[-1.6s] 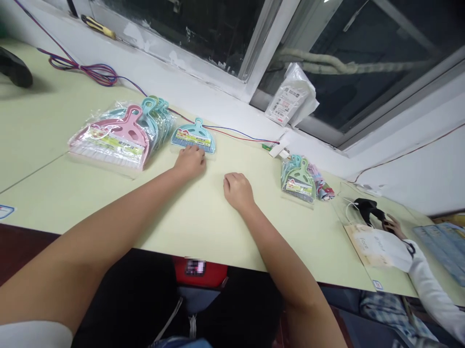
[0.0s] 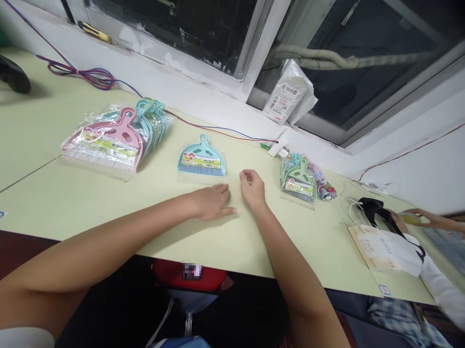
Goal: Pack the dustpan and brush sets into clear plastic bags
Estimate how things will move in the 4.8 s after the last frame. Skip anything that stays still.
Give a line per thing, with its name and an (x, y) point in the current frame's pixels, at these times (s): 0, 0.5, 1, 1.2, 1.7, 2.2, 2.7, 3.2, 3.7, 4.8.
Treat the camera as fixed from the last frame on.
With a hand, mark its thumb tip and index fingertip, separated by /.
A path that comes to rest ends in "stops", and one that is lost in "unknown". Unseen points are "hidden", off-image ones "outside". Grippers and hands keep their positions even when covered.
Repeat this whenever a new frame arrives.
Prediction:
light blue dustpan: (202, 159) (209, 171) (213, 174) (213, 176) (215, 178) (218, 181) (222, 175) (229, 173) (256, 166) (249, 168)
small blue hand brush: (203, 156) (209, 166) (210, 169) (210, 171) (211, 173) (214, 178) (219, 172) (225, 170) (252, 163) (246, 164)
colourful paper label card: (201, 161) (209, 176) (216, 179) (217, 180) (220, 180) (224, 184) (230, 177) (235, 174) (260, 167) (256, 169)
clear plastic bag: (202, 162) (209, 174) (213, 177) (214, 178) (215, 179) (216, 180) (216, 173) (216, 168) (196, 152) (208, 159)
left hand: (238, 209)/(232, 192) (201, 158)/(198, 150) (206, 158)/(195, 141) (206, 159)/(196, 145) (206, 156)/(195, 151) (208, 163)/(201, 163) (207, 153)/(203, 157) (211, 153)/(204, 155) (182, 149)/(177, 140) (209, 158)/(201, 144)
right hand: (242, 173)/(241, 173) (221, 185)/(220, 185) (231, 183)/(231, 184) (230, 180)/(234, 181) (235, 179)/(240, 178) (238, 179)/(242, 178) (239, 173)/(239, 175) (239, 178)/(244, 172) (262, 172)/(267, 169) (257, 172)/(262, 170)

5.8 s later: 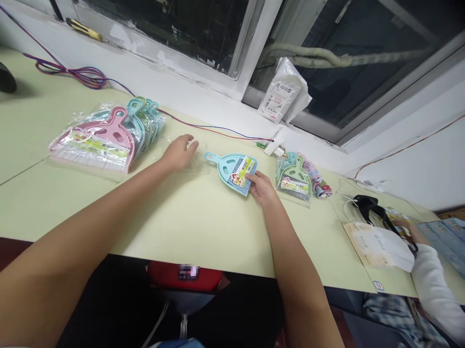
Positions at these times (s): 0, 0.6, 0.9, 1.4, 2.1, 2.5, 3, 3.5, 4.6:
light blue dustpan: (235, 171) (221, 168) (212, 159) (217, 168) (222, 208) (222, 210) (209, 175) hidden (212, 193)
small blue hand brush: (231, 168) (219, 166) (211, 157) (217, 166) (228, 200) (233, 201) (260, 184) (255, 184) (249, 192)
clear plastic bag: (195, 160) (163, 149) stops
left hand: (199, 143)/(196, 140) (211, 156)/(207, 157) (200, 148)/(198, 148) (208, 150)/(205, 154) (230, 172)/(230, 179) (229, 175)/(228, 182) (206, 149)/(205, 154) unknown
right hand: (246, 175)/(248, 171) (236, 175)/(236, 170) (244, 173)/(245, 172) (236, 172)/(231, 165) (226, 184)/(229, 180) (229, 185)/(230, 183) (255, 173)/(256, 171) (256, 174)/(258, 172) (254, 183)/(256, 183)

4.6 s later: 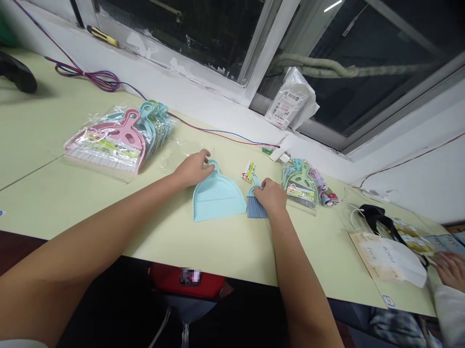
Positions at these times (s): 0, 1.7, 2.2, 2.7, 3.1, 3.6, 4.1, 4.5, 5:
left hand: (215, 166)/(211, 157) (225, 161)/(218, 172) (224, 161)/(218, 170) (222, 159)/(215, 171) (221, 161)/(215, 173) (219, 159)/(214, 171) (219, 160)/(213, 173) (217, 157)/(212, 171) (222, 155)/(220, 163)

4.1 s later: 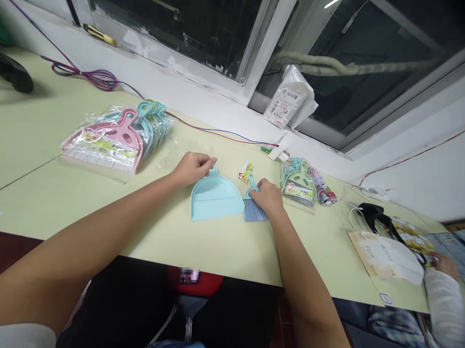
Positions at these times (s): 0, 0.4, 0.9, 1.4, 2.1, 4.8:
light blue dustpan: (216, 196) (215, 196) (214, 195) (205, 184) stops
left hand: (217, 160)/(210, 173) (215, 157)/(210, 170) (219, 154)/(218, 162) (236, 158)/(257, 175) (236, 170)/(255, 186) (247, 188)/(256, 199)
right hand: (254, 190)/(259, 187) (256, 185)/(258, 183) (256, 189)/(257, 187) (207, 210)/(212, 227) (213, 204)/(217, 219) unknown

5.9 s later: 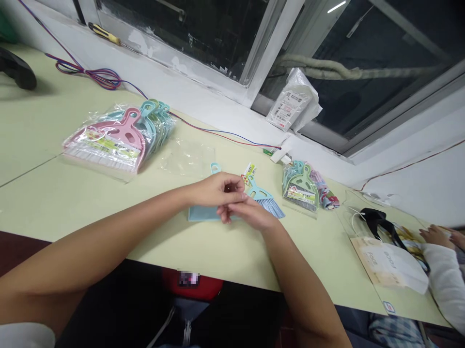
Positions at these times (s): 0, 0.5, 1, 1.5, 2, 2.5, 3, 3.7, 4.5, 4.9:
light blue dustpan: (207, 208) (207, 208) (207, 208) (217, 198) (223, 216) (224, 218) (225, 219) (226, 219) (228, 213) (217, 199)
small blue hand brush: (264, 199) (264, 199) (258, 201) (260, 203) (240, 209) (228, 216) (229, 215) (229, 216) (227, 207) (217, 193)
left hand: (249, 198)/(240, 199) (246, 196)/(249, 195) (206, 153)/(207, 153) (216, 174)/(211, 168) (222, 175)/(218, 163) (223, 176)/(219, 184) (225, 175)/(219, 185) (229, 185)/(224, 184) (223, 182)/(221, 182) (213, 172)/(210, 172)
right hand: (226, 204)/(221, 211) (227, 207)/(225, 217) (262, 183)/(260, 184) (260, 192)/(263, 188) (240, 196)/(239, 191) (230, 201)/(229, 196) (230, 202)/(230, 197) (229, 200)/(229, 196) (241, 187)/(238, 187) (245, 186)/(244, 179)

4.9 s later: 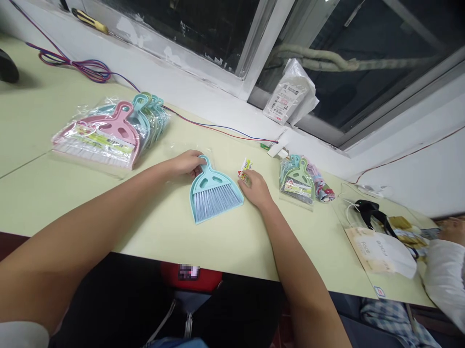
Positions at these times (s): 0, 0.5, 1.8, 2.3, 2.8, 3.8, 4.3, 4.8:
light blue dustpan: (214, 193) (221, 196) (229, 185) stops
small blue hand brush: (214, 188) (219, 190) (226, 182) stops
colourful paper label card: (245, 168) (250, 168) (233, 174) (234, 178) (234, 180) stops
right hand: (242, 180)/(242, 173) (257, 172)/(254, 167) (233, 188)/(229, 190) (236, 192)/(237, 200) (235, 194)/(236, 201) (232, 194)/(232, 198) (230, 195)/(232, 180) (229, 195)/(230, 182)

